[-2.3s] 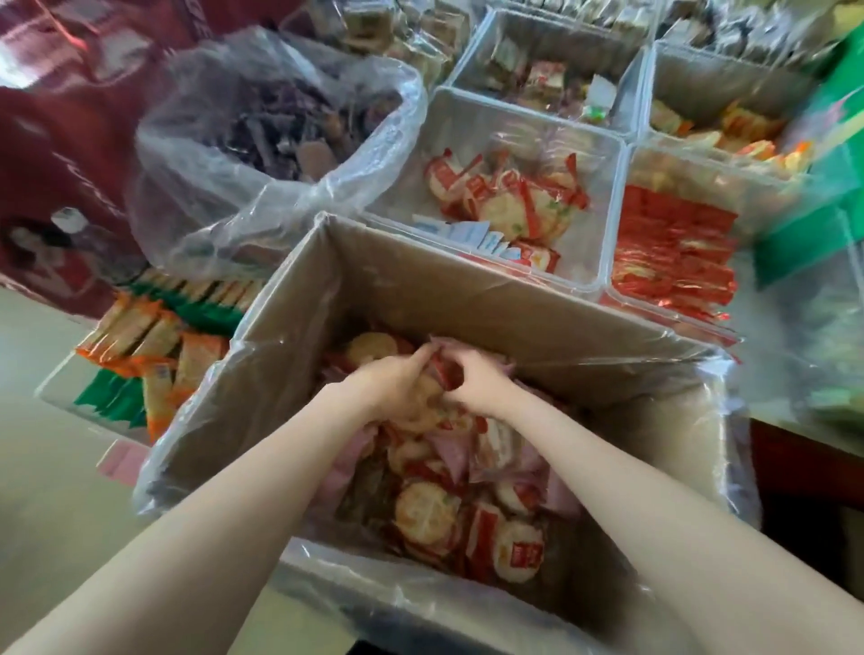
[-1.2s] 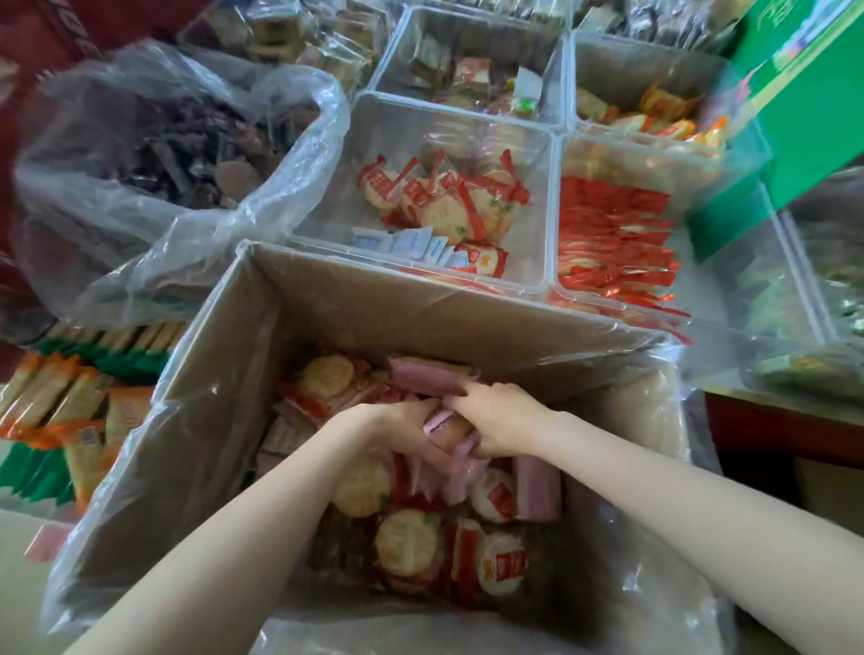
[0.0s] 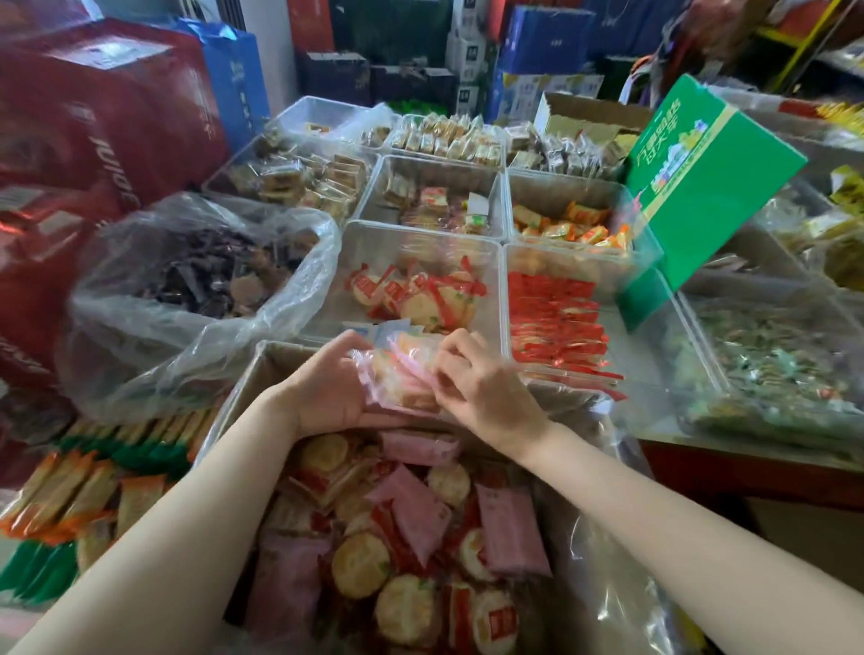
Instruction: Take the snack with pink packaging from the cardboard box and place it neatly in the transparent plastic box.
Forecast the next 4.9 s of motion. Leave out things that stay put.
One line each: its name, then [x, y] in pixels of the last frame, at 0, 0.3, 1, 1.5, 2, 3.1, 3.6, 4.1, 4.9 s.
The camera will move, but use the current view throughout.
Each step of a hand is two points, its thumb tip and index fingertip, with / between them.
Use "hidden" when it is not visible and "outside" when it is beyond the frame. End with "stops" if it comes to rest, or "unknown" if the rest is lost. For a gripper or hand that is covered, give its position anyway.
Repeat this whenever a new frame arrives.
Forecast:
bunch of pink snack packets: [400, 369] [390, 459] [406, 486] [574, 492] outside outside outside outside outside
pink snack packet: [512, 529] [512, 529] [500, 490] [723, 514] outside hidden hidden hidden hidden
left hand: [391, 352]/[412, 373] [403, 453]/[398, 455] [413, 467]/[406, 459] [599, 463]/[563, 448] outside outside outside outside outside
right hand: [431, 375]/[441, 376] [416, 453]/[413, 449] [499, 491]/[495, 477] [702, 465]/[697, 447] outside outside outside outside outside

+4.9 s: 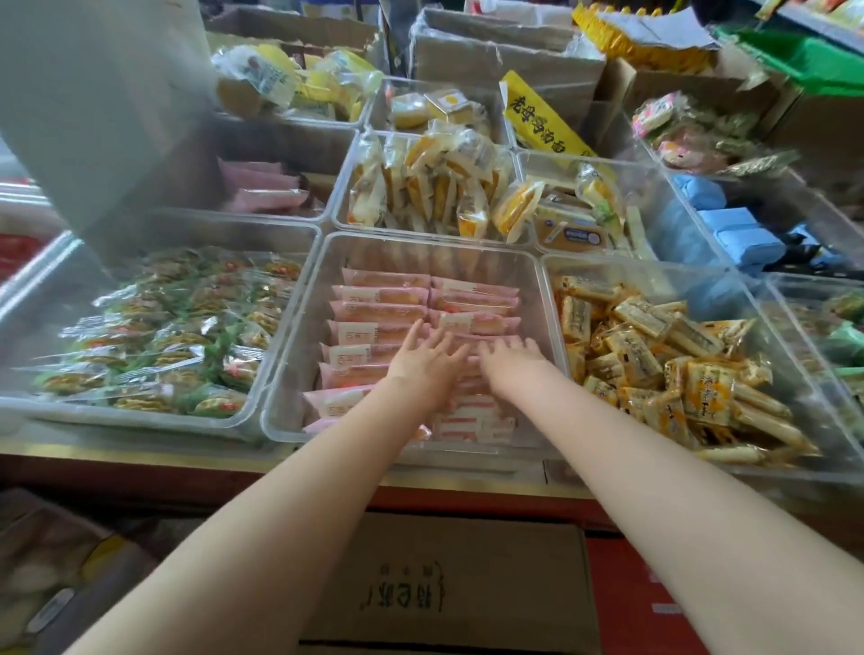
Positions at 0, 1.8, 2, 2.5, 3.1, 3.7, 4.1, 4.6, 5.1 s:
bunch of pink snack packets: [473, 385] hidden hidden hidden hidden hidden hidden [447, 347] [447, 347]
small stack of pink snack packets: hidden outside outside outside outside outside [408, 350] [478, 382] [457, 409]
left hand: [459, 392]/[474, 333] outside outside outside outside outside [393, 356]/[394, 331] [464, 396]/[461, 391] [406, 426]/[413, 416]
right hand: [500, 380]/[489, 333] outside outside outside outside outside [427, 390]/[447, 271] [484, 409]/[455, 366] [492, 415]/[462, 377]

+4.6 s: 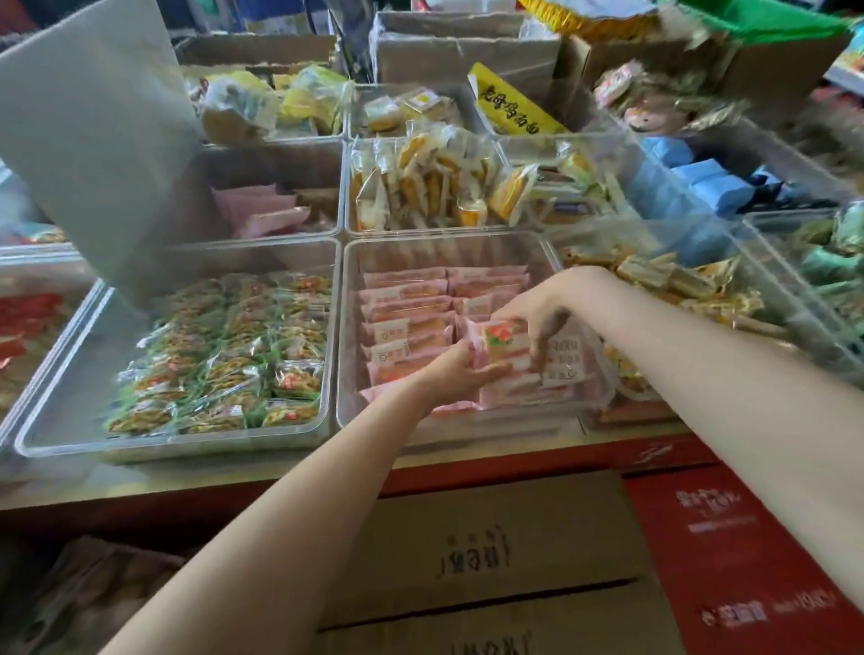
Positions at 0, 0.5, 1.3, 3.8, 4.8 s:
small stack of pink snack packets: [520, 354] [500, 384] [499, 380] hidden hidden
left hand: [512, 367]/[505, 365] [456, 407]/[458, 397] [475, 352]/[475, 352] outside outside
right hand: [531, 376]/[493, 344] [532, 382]/[496, 354] [515, 390]/[468, 364] outside outside

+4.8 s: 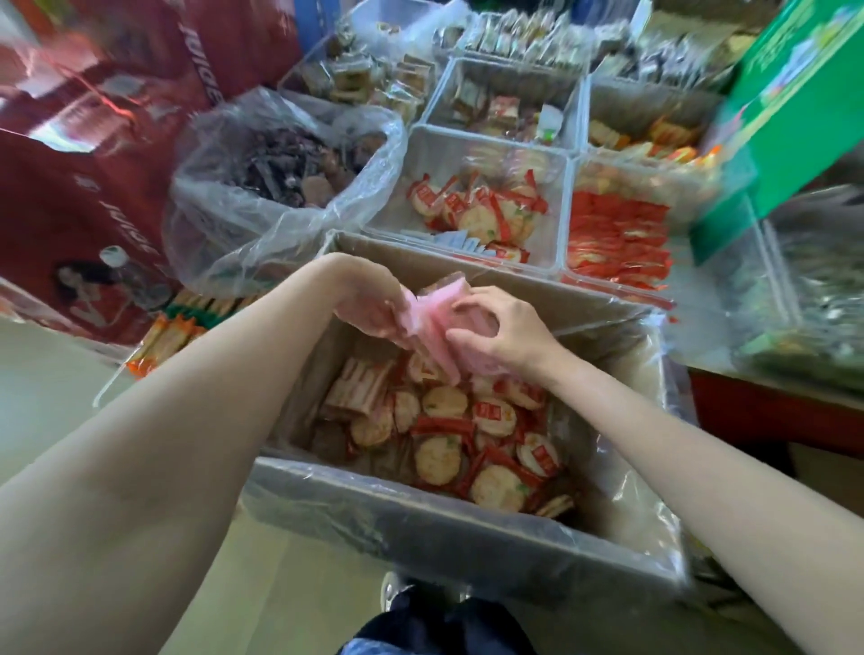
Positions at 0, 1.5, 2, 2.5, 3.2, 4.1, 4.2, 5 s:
stack of pink snack packets: [443, 324] [522, 278] outside outside outside outside outside outside
left hand: [401, 319]/[418, 330] [497, 262]/[478, 254] outside outside outside outside outside outside
right hand: [447, 339]/[450, 306] [628, 293]/[616, 263] outside outside outside outside outside outside

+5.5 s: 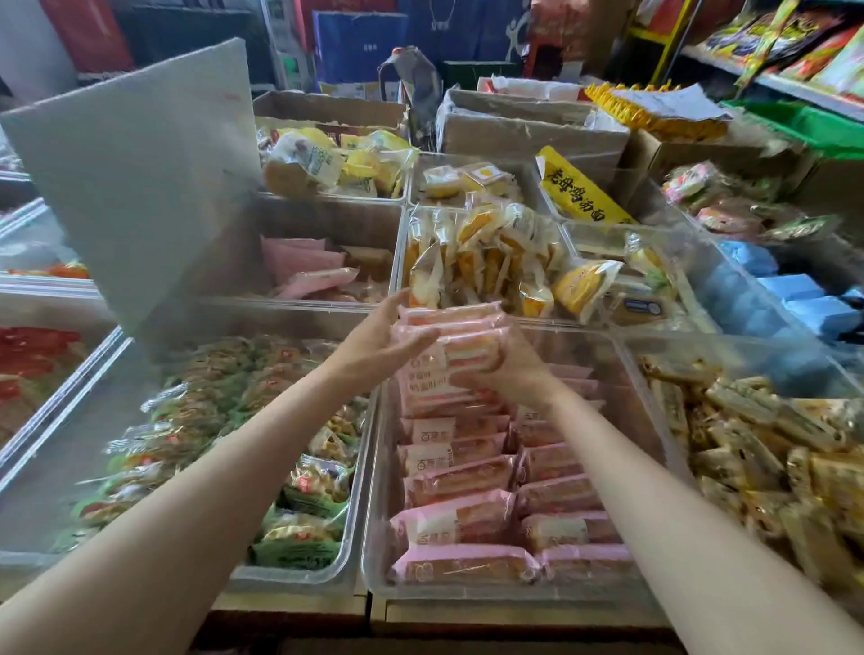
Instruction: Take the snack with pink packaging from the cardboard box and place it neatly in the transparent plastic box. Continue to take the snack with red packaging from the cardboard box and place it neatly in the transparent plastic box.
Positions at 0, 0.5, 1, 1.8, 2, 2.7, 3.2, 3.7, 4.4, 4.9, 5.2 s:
left hand: [440, 325]/[414, 284] [430, 395]/[463, 309] [431, 409]/[448, 317] [470, 511]/[516, 472] [450, 496]/[510, 465] outside/[50, 487] outside [130, 451]/[182, 406] [209, 431]/[223, 385] [286, 433]/[298, 382] [283, 430]/[292, 377]
right hand: [446, 385]/[462, 342] [425, 405]/[460, 357] [467, 376]/[449, 312] [547, 555]/[525, 430] [547, 535]/[533, 429] [38, 594]/[88, 505] outside [241, 473]/[235, 412] [231, 423]/[260, 383] [302, 410]/[315, 388] [288, 382]/[316, 349]

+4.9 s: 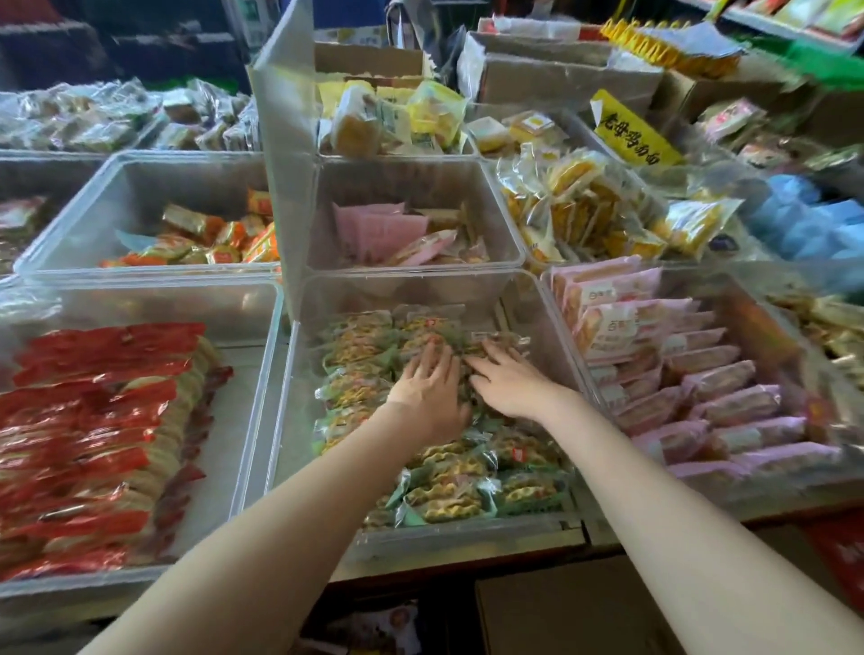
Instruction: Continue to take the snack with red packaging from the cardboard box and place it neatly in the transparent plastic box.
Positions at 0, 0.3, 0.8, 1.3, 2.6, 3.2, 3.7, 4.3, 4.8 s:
left hand: [468, 396]/[456, 347] [467, 393]/[449, 343] [511, 464]/[500, 409] outside outside outside outside outside outside
right hand: [470, 373]/[462, 352] [452, 348]/[458, 314] [554, 478]/[490, 399] outside outside outside outside outside outside

